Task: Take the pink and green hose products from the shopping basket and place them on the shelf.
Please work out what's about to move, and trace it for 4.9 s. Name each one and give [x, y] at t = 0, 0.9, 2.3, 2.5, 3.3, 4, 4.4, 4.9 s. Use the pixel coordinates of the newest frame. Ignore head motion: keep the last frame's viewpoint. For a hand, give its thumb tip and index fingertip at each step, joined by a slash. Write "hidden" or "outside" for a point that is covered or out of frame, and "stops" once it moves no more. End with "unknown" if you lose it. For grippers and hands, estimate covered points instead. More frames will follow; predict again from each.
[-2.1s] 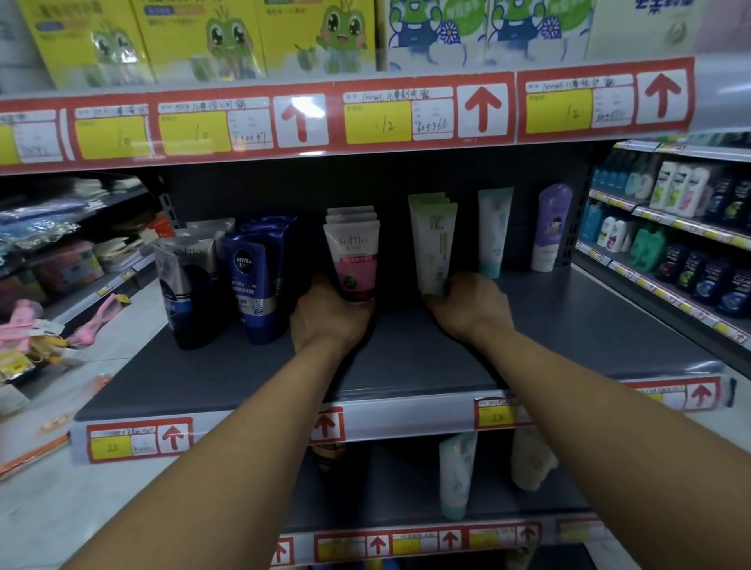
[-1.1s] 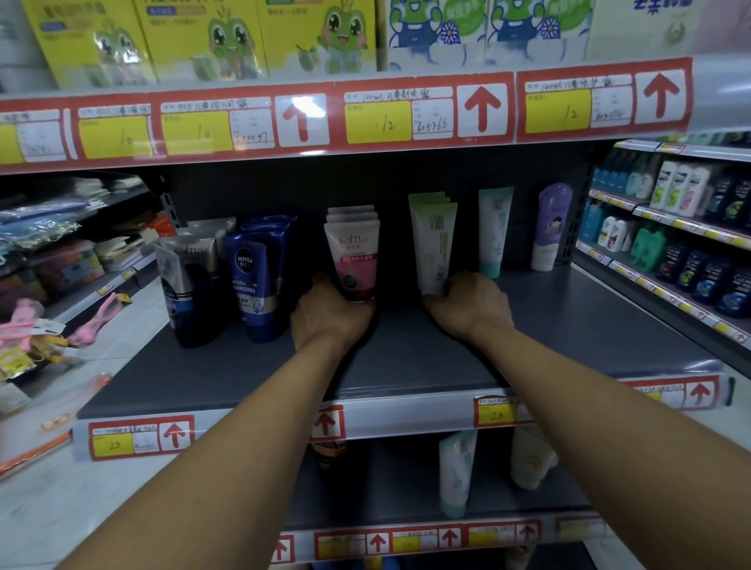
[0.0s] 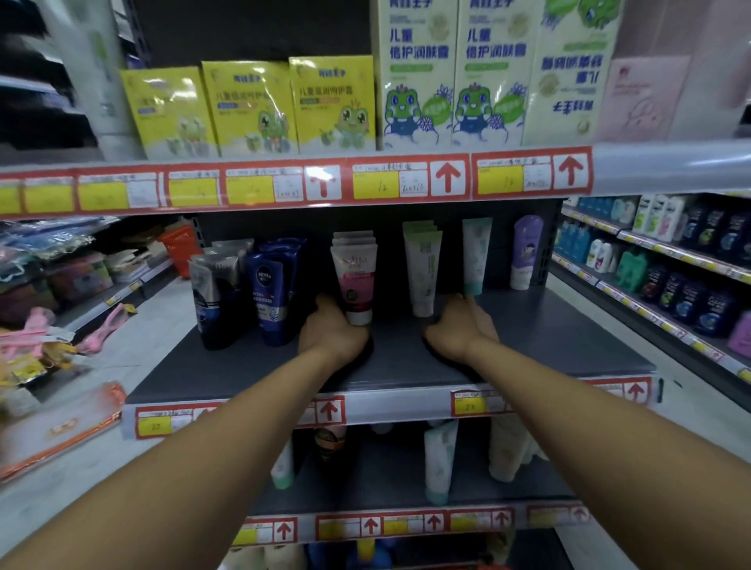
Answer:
pink and white Softto tube: hidden hidden outside outside outside outside outside [369, 492]
green and white tube: hidden hidden outside outside outside outside outside [451, 472]
left hand: [369, 316]/[339, 308] [347, 409]/[350, 398] outside outside outside outside outside [398, 539]/[349, 516]
right hand: [427, 324]/[442, 310] [442, 405]/[445, 395] unknown

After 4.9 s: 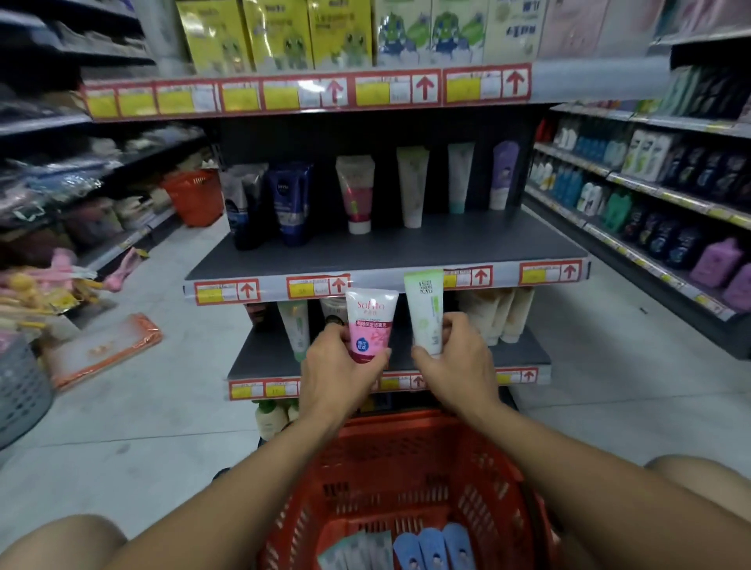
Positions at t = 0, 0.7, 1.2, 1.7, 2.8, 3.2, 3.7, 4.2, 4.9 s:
pink and white Softto tube: [370, 324] [367, 202] [362, 210] [360, 199] stops
green and white tube: [426, 310] [428, 201] [426, 205] [419, 195] stops
left hand: [389, 348]/[356, 339] [384, 222]/[350, 217] [385, 239]/[349, 226] [378, 232]/[351, 215] [370, 225]/[346, 219] [370, 225]/[346, 218] [371, 224]/[346, 218] [356, 215]/[332, 206] [351, 246]/[348, 228]
right hand: [414, 347]/[435, 326] [413, 235]/[438, 220] [414, 246]/[433, 246] [401, 232]/[427, 230] [409, 227]/[422, 218] [411, 227]/[422, 225] [411, 228]/[422, 225] [419, 222]/[432, 234] [436, 238]/[433, 235]

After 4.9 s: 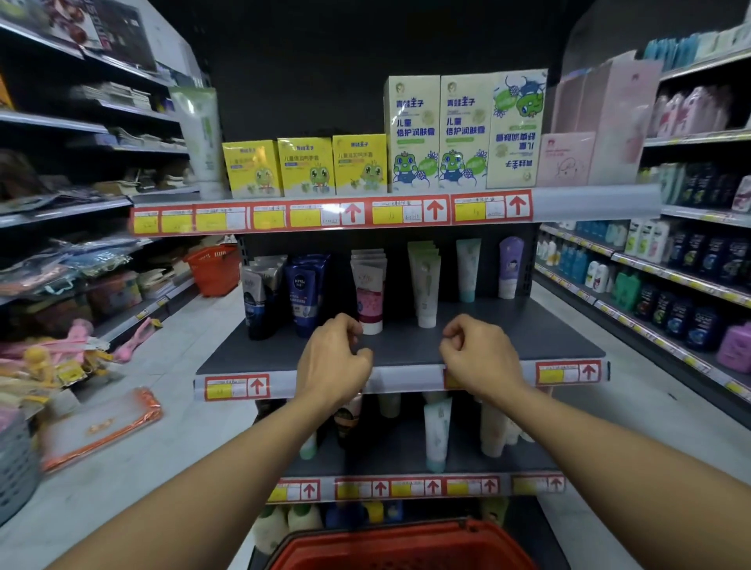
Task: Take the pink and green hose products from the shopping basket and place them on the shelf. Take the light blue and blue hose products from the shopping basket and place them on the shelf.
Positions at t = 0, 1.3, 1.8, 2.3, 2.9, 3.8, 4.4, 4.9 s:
light blue tube with teal cap: hidden outside outside outside outside [437, 512] [491, 361] [502, 288]
blue cartoon tube: hidden outside outside outside outside [499, 502] [538, 346] [554, 292]
left hand: [363, 349]/[361, 331] outside outside outside outside [455, 556]/[423, 523] [503, 396]/[475, 379] [515, 316]/[485, 302]
right hand: [449, 342]/[445, 338] outside unknown

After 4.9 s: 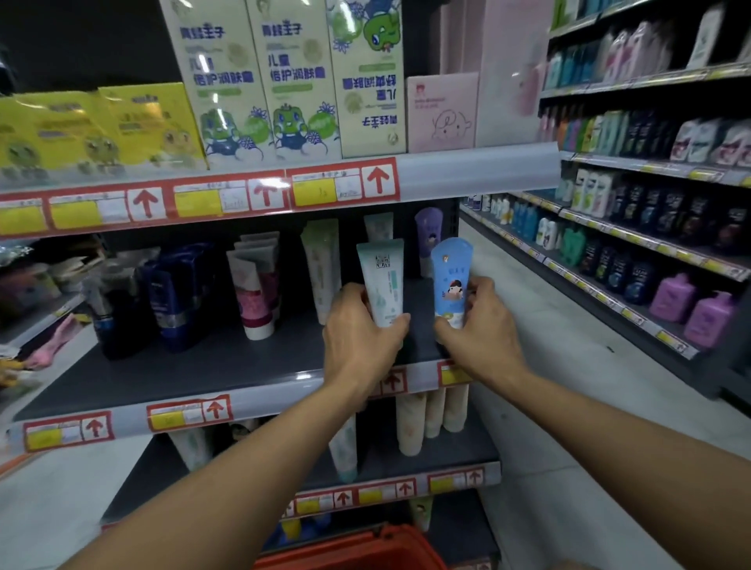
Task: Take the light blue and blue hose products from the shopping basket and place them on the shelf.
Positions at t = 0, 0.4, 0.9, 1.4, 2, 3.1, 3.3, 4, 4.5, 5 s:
light blue tube with teal cap: [383, 283] [391, 287] [390, 267] [387, 254] [386, 253] [383, 252] [384, 255] stops
blue cartoon tube: [451, 281] [451, 289] [446, 263] [435, 247] stops
left hand: [406, 313]/[375, 297] [416, 316]/[380, 299] [410, 301]/[376, 287] [404, 288]/[372, 277] [403, 284]/[374, 278] [399, 285]/[367, 276] [399, 293]/[362, 277] [373, 313]/[365, 293] [241, 402]/[242, 380] [242, 560]/[244, 548]
right hand: [438, 322]/[462, 288] [437, 330]/[460, 304] [437, 301]/[453, 298] [427, 281]/[445, 275] [426, 283]/[445, 274] [424, 284]/[442, 276] [424, 290]/[442, 279] [432, 324]/[447, 331] [332, 388]/[331, 365] [285, 555]/[286, 534]

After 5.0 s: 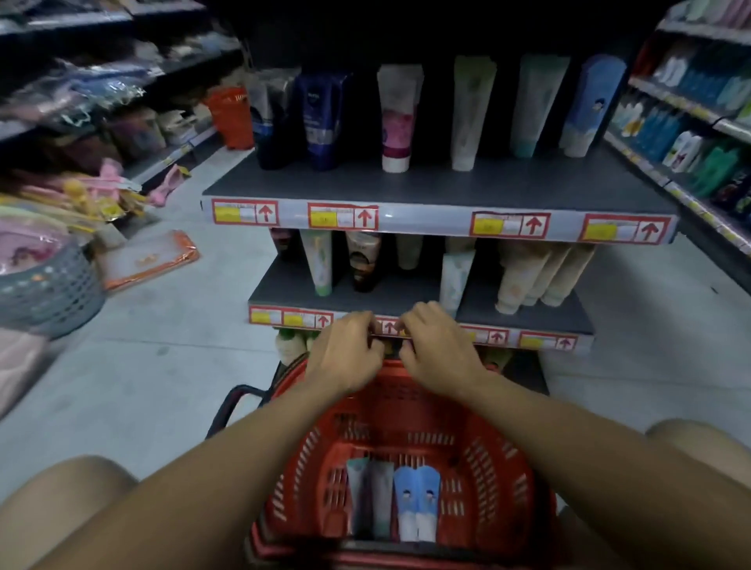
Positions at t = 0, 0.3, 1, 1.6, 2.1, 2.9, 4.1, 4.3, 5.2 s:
light blue tube with teal cap: [359, 496] [359, 496] [359, 486] [358, 482] [364, 439] [450, 333] [586, 116] [585, 124] [554, 111]
blue cartoon tube: [428, 501] [428, 501] [427, 488] [428, 491] [426, 446] [520, 326] [664, 133] [661, 137] [621, 115]
left hand: [378, 338]/[378, 332] [371, 400]/[376, 395] [370, 497]/[354, 497] [369, 505]/[355, 498] [377, 466]/[349, 458] [467, 371]/[432, 354] [588, 165]/[547, 148] [590, 172]/[547, 155] [553, 163]/[518, 140]
right hand: [410, 345]/[409, 333] [414, 427]/[416, 413] [415, 504]/[429, 498] [416, 510]/[437, 496] [418, 474]/[433, 478] [499, 361]/[528, 345] [624, 175]/[663, 158] [616, 178]/[662, 157] [587, 167]/[609, 156]

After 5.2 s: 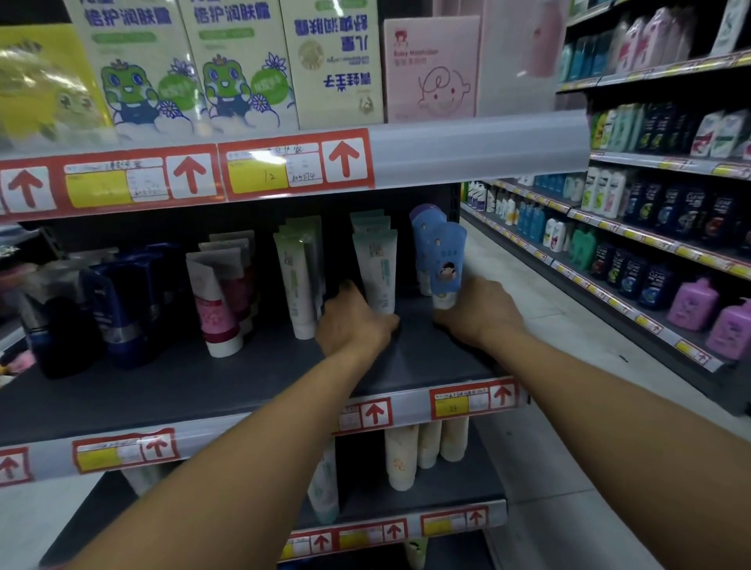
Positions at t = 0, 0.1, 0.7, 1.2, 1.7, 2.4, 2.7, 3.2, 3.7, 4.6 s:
left hand: [396, 317]/[357, 296] [396, 314]/[356, 293] [396, 302]/[357, 293] [391, 305]/[360, 298] [390, 303]/[359, 296] [393, 323]/[360, 297] [398, 340]/[374, 307] [316, 401]/[311, 365] [176, 509]/[184, 480] outside
right hand: [433, 314]/[454, 297] [432, 310]/[454, 293] [426, 299]/[444, 293] [429, 299]/[444, 297] [425, 298]/[444, 293] [436, 315]/[450, 303] [422, 346]/[437, 338] [326, 389]/[331, 362] [193, 494]/[198, 486] outside

